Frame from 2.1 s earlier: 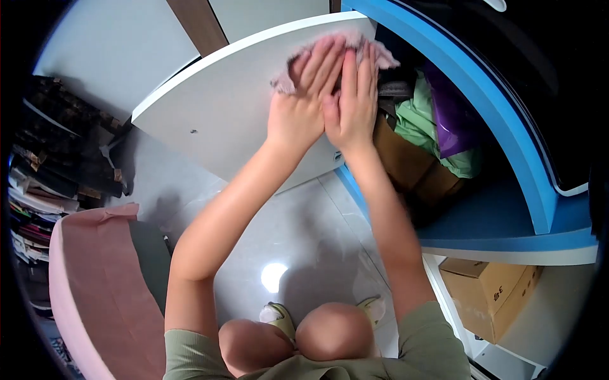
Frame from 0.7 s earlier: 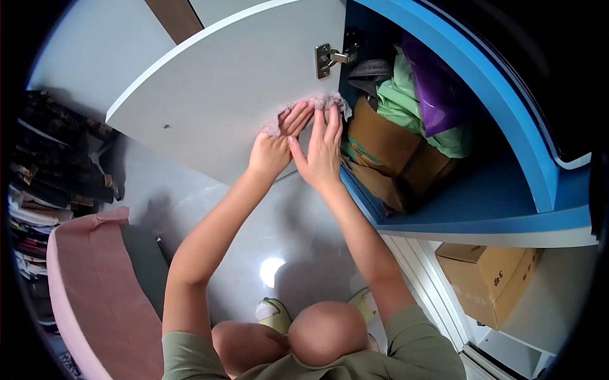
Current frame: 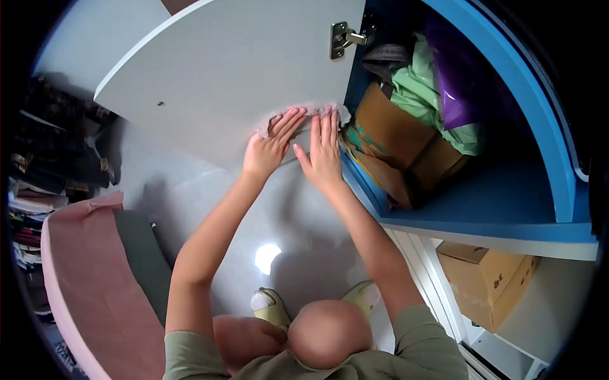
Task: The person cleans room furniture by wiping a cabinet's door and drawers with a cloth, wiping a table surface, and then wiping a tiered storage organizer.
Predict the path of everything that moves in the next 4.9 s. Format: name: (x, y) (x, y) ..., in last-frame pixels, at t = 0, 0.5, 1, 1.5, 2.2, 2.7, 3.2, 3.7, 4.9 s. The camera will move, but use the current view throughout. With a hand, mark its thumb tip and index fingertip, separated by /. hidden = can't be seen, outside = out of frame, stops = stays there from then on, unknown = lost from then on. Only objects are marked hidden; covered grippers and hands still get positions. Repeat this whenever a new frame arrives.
pink and gray cleaning cloth: (306, 116) (253, 100) (222, 111) (247, 157) (280, 144) (305, 84) (305, 143) (315, 137) (258, 171)
left hand: (287, 138)/(302, 112) (252, 131)/(243, 102) (228, 134)/(215, 111) (246, 176)/(239, 160) (269, 163)/(282, 142) (295, 115)/(307, 82) (289, 159)/(306, 138) (301, 158)/(312, 138) (245, 182)/(261, 167)
right hand: (293, 146)/(316, 115) (249, 138)/(261, 98) (223, 150)/(223, 112) (250, 186)/(245, 161) (282, 168)/(290, 143) (288, 122)/(314, 83) (302, 164)/(320, 142) (312, 148)/(329, 132) (245, 188)/(270, 163)

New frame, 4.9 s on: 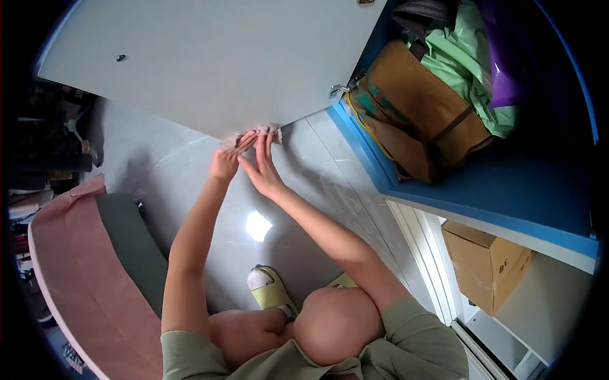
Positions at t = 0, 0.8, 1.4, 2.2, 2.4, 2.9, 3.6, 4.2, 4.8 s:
pink and gray cleaning cloth: (251, 138) (288, 127) (227, 142) (99, 90) hidden (65, 268) hidden hidden hidden
white cabinet door: (219, 47) (219, 47) (219, 47) (208, 16) (157, 6) hidden (492, 127) hidden hidden
left hand: (237, 151)/(255, 133) (273, 133)/(295, 123) (224, 158)/(230, 135) (122, 111)/(93, 71) unknown
right hand: (237, 158)/(266, 128) (310, 117)/(292, 114) (243, 126)/(221, 133) (84, 155)/(105, 79) unknown

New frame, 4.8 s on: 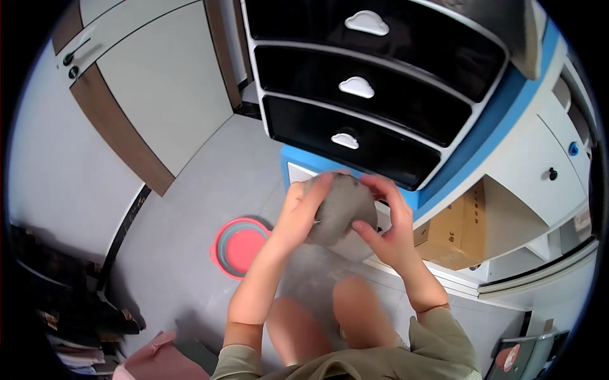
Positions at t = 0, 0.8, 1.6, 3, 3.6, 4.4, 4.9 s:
pink and gray cleaning cloth: (340, 207) (314, 135) (335, 173) (381, 17) (273, 5) (328, 35) (320, 8)
left hand: (326, 174)/(349, 179) (295, 124)/(312, 121) (306, 135)/(325, 132) (243, 26)/(243, 15) (240, 32)/(244, 17) (254, 36)/(241, 17) (313, 61)/(305, 18)
right hand: (353, 223)/(365, 180) (350, 144)/(328, 139) (379, 192)/(372, 174) (364, 34)/outside (255, 35)/(246, 8) (321, 66)/(304, 36) (326, 45)/(314, 27)

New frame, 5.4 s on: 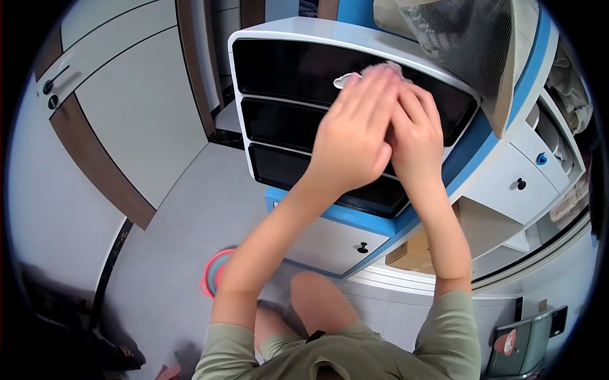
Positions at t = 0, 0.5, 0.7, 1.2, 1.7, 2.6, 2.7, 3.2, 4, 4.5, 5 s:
pink and gray cleaning cloth: (388, 76) (385, 108) (425, 121) (440, 121) (438, 135) (356, 115) (339, 112) (260, 97) (262, 116) (276, 107) (340, 122)
left hand: (377, 132)/(396, 81) (360, 159)/(365, 111) (396, 169)/(417, 128) (417, 160)/(437, 127) (411, 173)/(436, 146) (339, 157)/(349, 120) (324, 151)/(331, 114) (264, 131)/(249, 100) (271, 151)/(252, 120) (293, 145)/(275, 110) (356, 165)/(344, 125)
right hand: (387, 118)/(385, 91) (373, 142)/(369, 117) (413, 157)/(412, 131) (415, 150)/(429, 122) (410, 162)/(427, 137) (342, 148)/(343, 128) (328, 144)/(328, 121) (258, 127)/(256, 104) (260, 145)/(252, 125) (281, 137)/(276, 116) (349, 156)/(344, 131)

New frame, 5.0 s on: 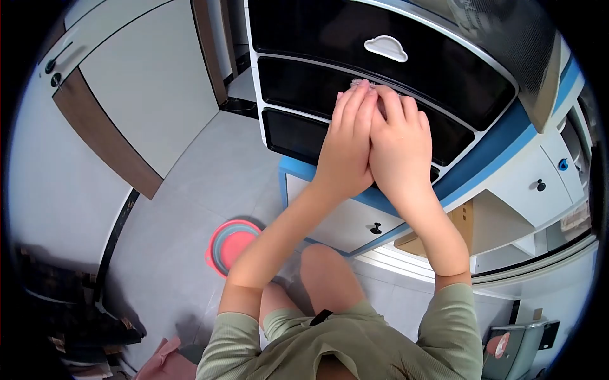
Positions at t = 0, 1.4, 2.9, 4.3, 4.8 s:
pink and gray cleaning cloth: (368, 89) (424, 147) (268, 94) (331, 85) (279, 114)
left hand: (383, 140)/(374, 93) (404, 190)/(417, 155) (272, 134)/(252, 102) (319, 93)/(320, 76) (278, 126)/(273, 119)
right hand: (376, 128)/(372, 101) (405, 177)/(416, 150) (262, 118)/(260, 100) (345, 123)/(343, 93) (299, 138)/(291, 112)

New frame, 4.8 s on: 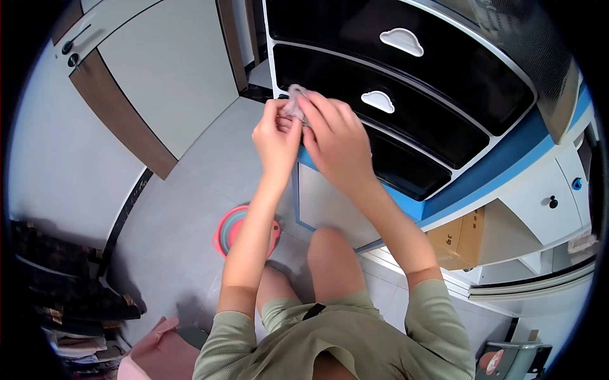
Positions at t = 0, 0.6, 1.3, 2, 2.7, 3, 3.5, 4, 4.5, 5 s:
pink and gray cleaning cloth: (295, 104) (334, 118) (427, 172) (419, 176) (361, 147) (329, 132) (285, 106) (283, 130) (311, 145) (378, 176)
left hand: (293, 115)/(288, 108) (327, 131)/(325, 122) (411, 189)/(428, 171) (400, 201)/(412, 172) (349, 168)/(355, 138) (325, 154)/(323, 125) (296, 143)/(276, 110) (291, 161)/(288, 139) (311, 174)/(310, 152) (372, 206)/(375, 184)
right hand: (312, 128)/(307, 102) (347, 137)/(344, 116) (424, 193)/(433, 170) (409, 199)/(425, 175) (355, 164)/(365, 139) (325, 152)/(333, 125) (286, 132)/(287, 111) (290, 147)/(288, 132) (316, 165)/(319, 152) (381, 199)/(384, 184)

